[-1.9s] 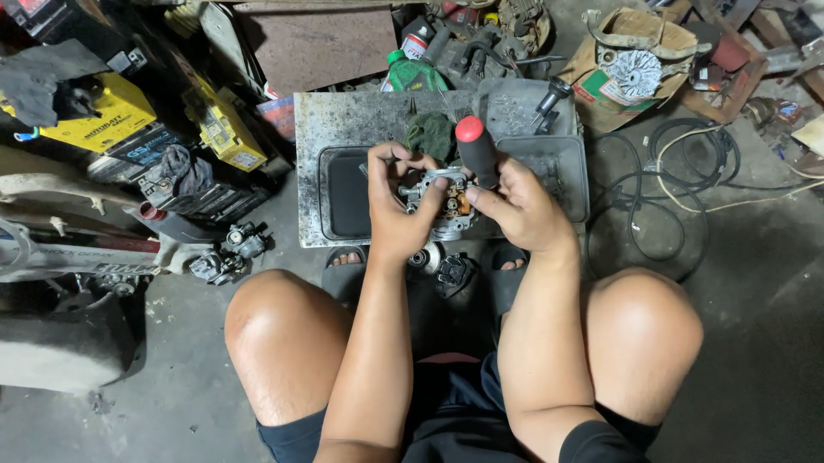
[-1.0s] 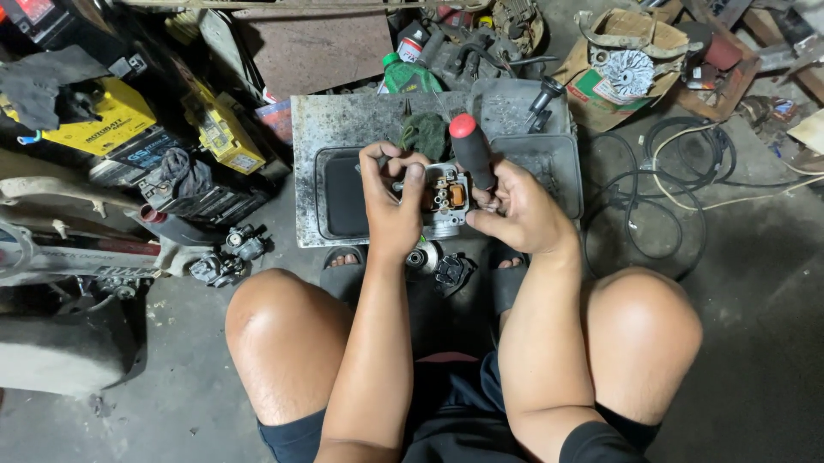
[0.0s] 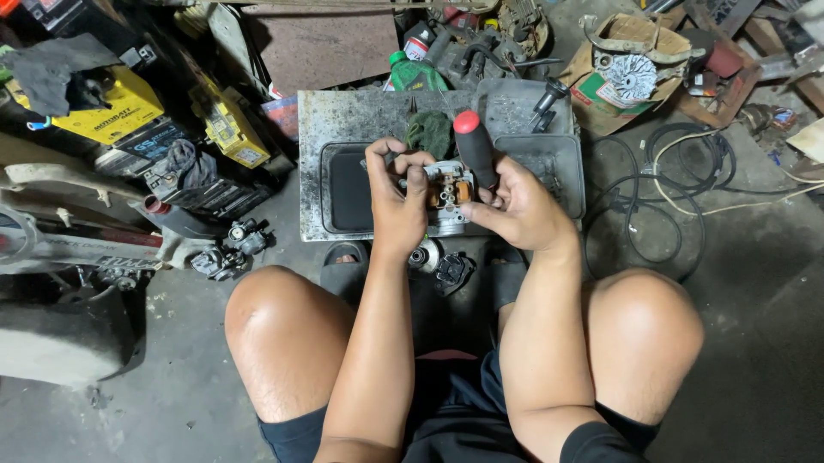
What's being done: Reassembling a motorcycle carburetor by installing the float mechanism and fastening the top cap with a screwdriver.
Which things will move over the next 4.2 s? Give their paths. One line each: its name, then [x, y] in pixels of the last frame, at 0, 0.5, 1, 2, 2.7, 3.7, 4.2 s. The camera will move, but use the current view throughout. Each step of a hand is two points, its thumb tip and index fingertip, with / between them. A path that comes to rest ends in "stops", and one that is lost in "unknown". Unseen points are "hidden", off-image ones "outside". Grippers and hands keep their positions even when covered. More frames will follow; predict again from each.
silver carburetor body with orange floats: [444, 195] [446, 197] [446, 197] [427, 184] [426, 182] [386, 175] [402, 174]
red and black screwdriver: [478, 153] [480, 154] [478, 155] [463, 152] [499, 124] [458, 153] hidden
left hand: [413, 167]/[402, 150] [416, 166]/[404, 149] [413, 167]/[402, 150] [382, 136]/[404, 155] [374, 137]/[429, 143] [308, 143]/[376, 137] [334, 140]/[399, 134]
right hand: [454, 209]/[465, 181] [456, 209]/[465, 179] [459, 211]/[470, 185] [441, 215]/[454, 175] [500, 155]/[499, 132] [453, 199]/[468, 167] [462, 155]/[449, 137]

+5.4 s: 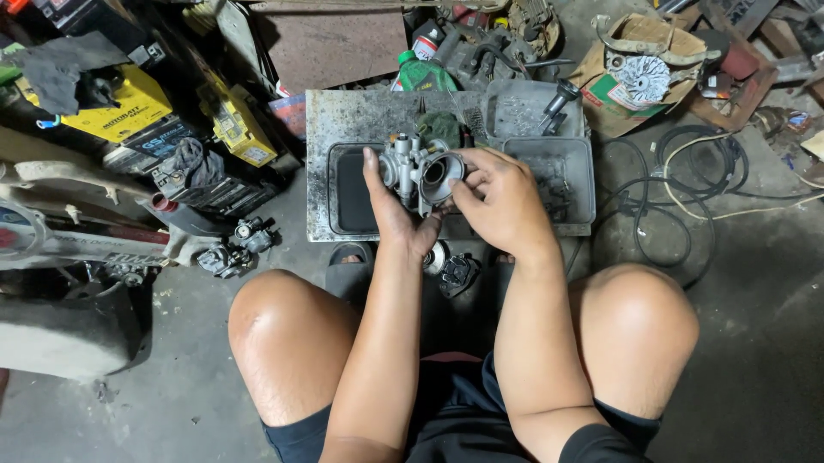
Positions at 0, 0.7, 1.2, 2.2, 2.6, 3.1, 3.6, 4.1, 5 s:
silver carburetor body with orange floats: [421, 172] [422, 172] [420, 174] [435, 165] [433, 176] [440, 195] [459, 216] [463, 215] [424, 184]
left hand: [367, 147]/[422, 148] [368, 146]/[418, 146] [371, 141]/[416, 141] [361, 143]/[413, 146] [382, 157]/[424, 139] [399, 163]/[443, 144] [444, 177]/[467, 166] [453, 180]/[477, 167] [376, 178]/[395, 140]
right hand: [454, 182]/[450, 156] [483, 151]/[456, 149] [451, 163]/[464, 145] [442, 185]/[454, 122] [422, 212]/[452, 127] [475, 158]/[470, 153] [481, 204]/[482, 195] [485, 167]/[492, 187] [435, 207]/[465, 175]

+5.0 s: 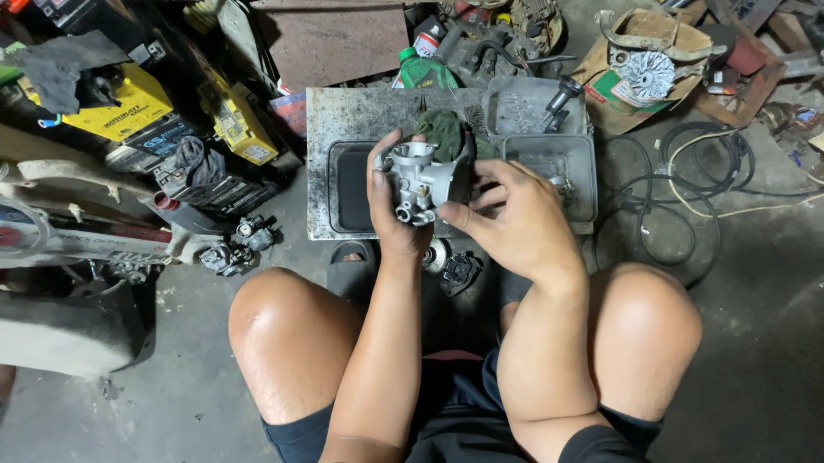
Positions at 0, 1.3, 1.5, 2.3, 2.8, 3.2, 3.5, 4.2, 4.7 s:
silver carburetor body with orange floats: [424, 181] [460, 211] [462, 209] [417, 169] [441, 174] [472, 183] [467, 193] [456, 188] [449, 190]
left hand: [375, 176]/[395, 137] [411, 155]/[435, 164] [433, 162]/[463, 165] [367, 154]/[394, 144] [396, 138]/[431, 139] [439, 148]/[459, 159] [427, 153]/[450, 127] [419, 157]/[449, 133] [409, 161]/[436, 134]
right hand: [434, 204]/[465, 172] [478, 229]/[451, 194] [475, 240]/[463, 178] [547, 152]/[539, 135] [450, 175]/[454, 146] [499, 144]/[500, 155] [498, 148]/[493, 180] [480, 156]/[473, 187] [502, 166]/[501, 160]

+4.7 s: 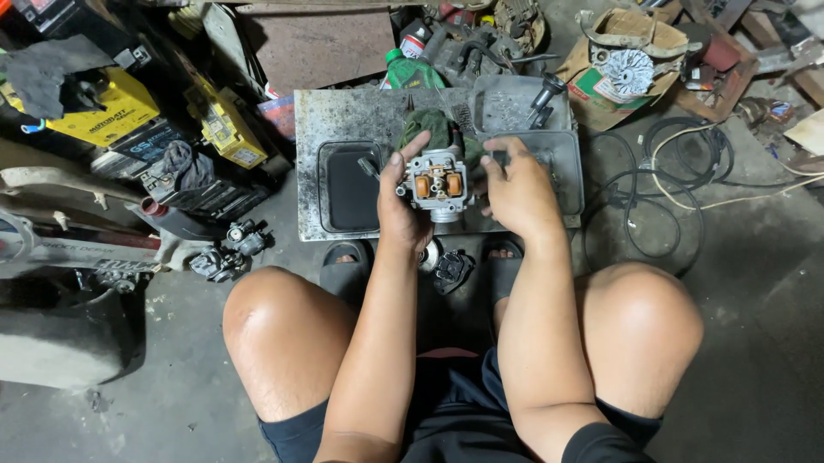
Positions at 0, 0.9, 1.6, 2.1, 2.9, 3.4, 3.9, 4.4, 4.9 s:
silver carburetor float bowl cover: [537, 184] [537, 184] [540, 184] [534, 181] [523, 146] [508, 156] [480, 170] [458, 169] [444, 170]
left hand: [397, 157]/[423, 131] [403, 160]/[410, 133] [407, 154]/[414, 136] [406, 155]/[415, 137] [406, 152]/[414, 140] [397, 154]/[404, 144] [387, 156]/[392, 150] [392, 155]/[393, 148] [402, 155]/[402, 150]
right hand: [489, 160]/[488, 154] [555, 168]/[555, 163] [524, 197]/[554, 173] [530, 187]/[543, 181] [540, 140]/[523, 133] [525, 146]/[515, 122] [470, 184]/[475, 129] [438, 187]/[460, 139] [433, 190]/[453, 140]

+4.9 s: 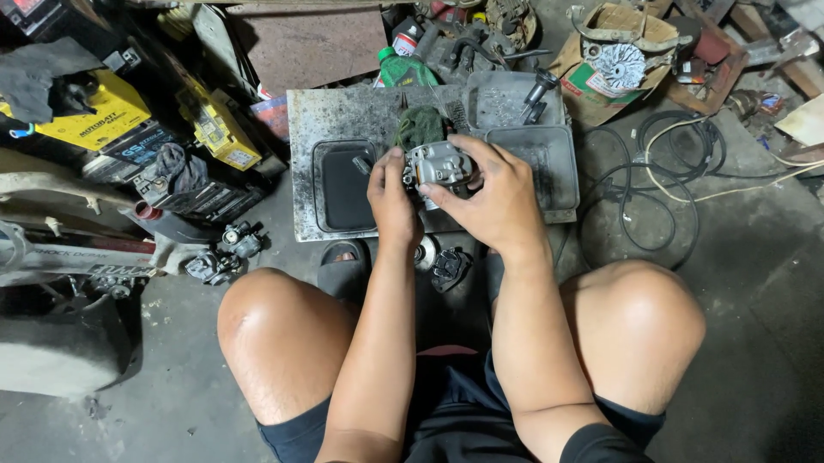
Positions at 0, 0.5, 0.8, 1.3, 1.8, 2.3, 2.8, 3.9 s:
silver carburetor body with orange floats: [426, 180] [427, 181] [428, 182] [413, 182] [400, 178] [410, 173] [404, 163] [358, 158]
silver carburetor float bowl cover: [439, 165] [429, 167] [430, 171] [411, 172] [398, 168] [407, 163] [403, 152] [353, 150]
left hand: [397, 154]/[397, 149] [390, 149]/[407, 148] [395, 149]/[413, 145] [375, 157]/[402, 142] [354, 154]/[386, 139] [364, 147]/[388, 139] [399, 168]/[372, 131] [341, 157]/[336, 135]
right hand: [429, 187]/[447, 137] [449, 195]/[448, 144] [454, 168]/[452, 137] [424, 179]/[425, 138] [413, 164]/[410, 135] [421, 161]/[412, 136] [423, 156]/[419, 117] [439, 156]/[438, 142]

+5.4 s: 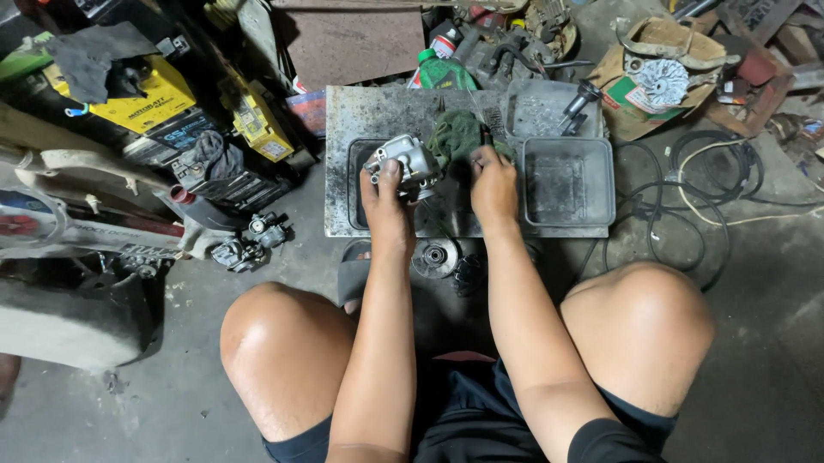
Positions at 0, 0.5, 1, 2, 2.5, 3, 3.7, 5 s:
right hand: [480, 166]/[476, 160] [473, 183]/[466, 172] [482, 183]/[471, 172] [483, 181]/[476, 172] [475, 182]/[472, 178] [475, 176]/[471, 164] [479, 192]/[470, 179] [467, 191]/[461, 184]

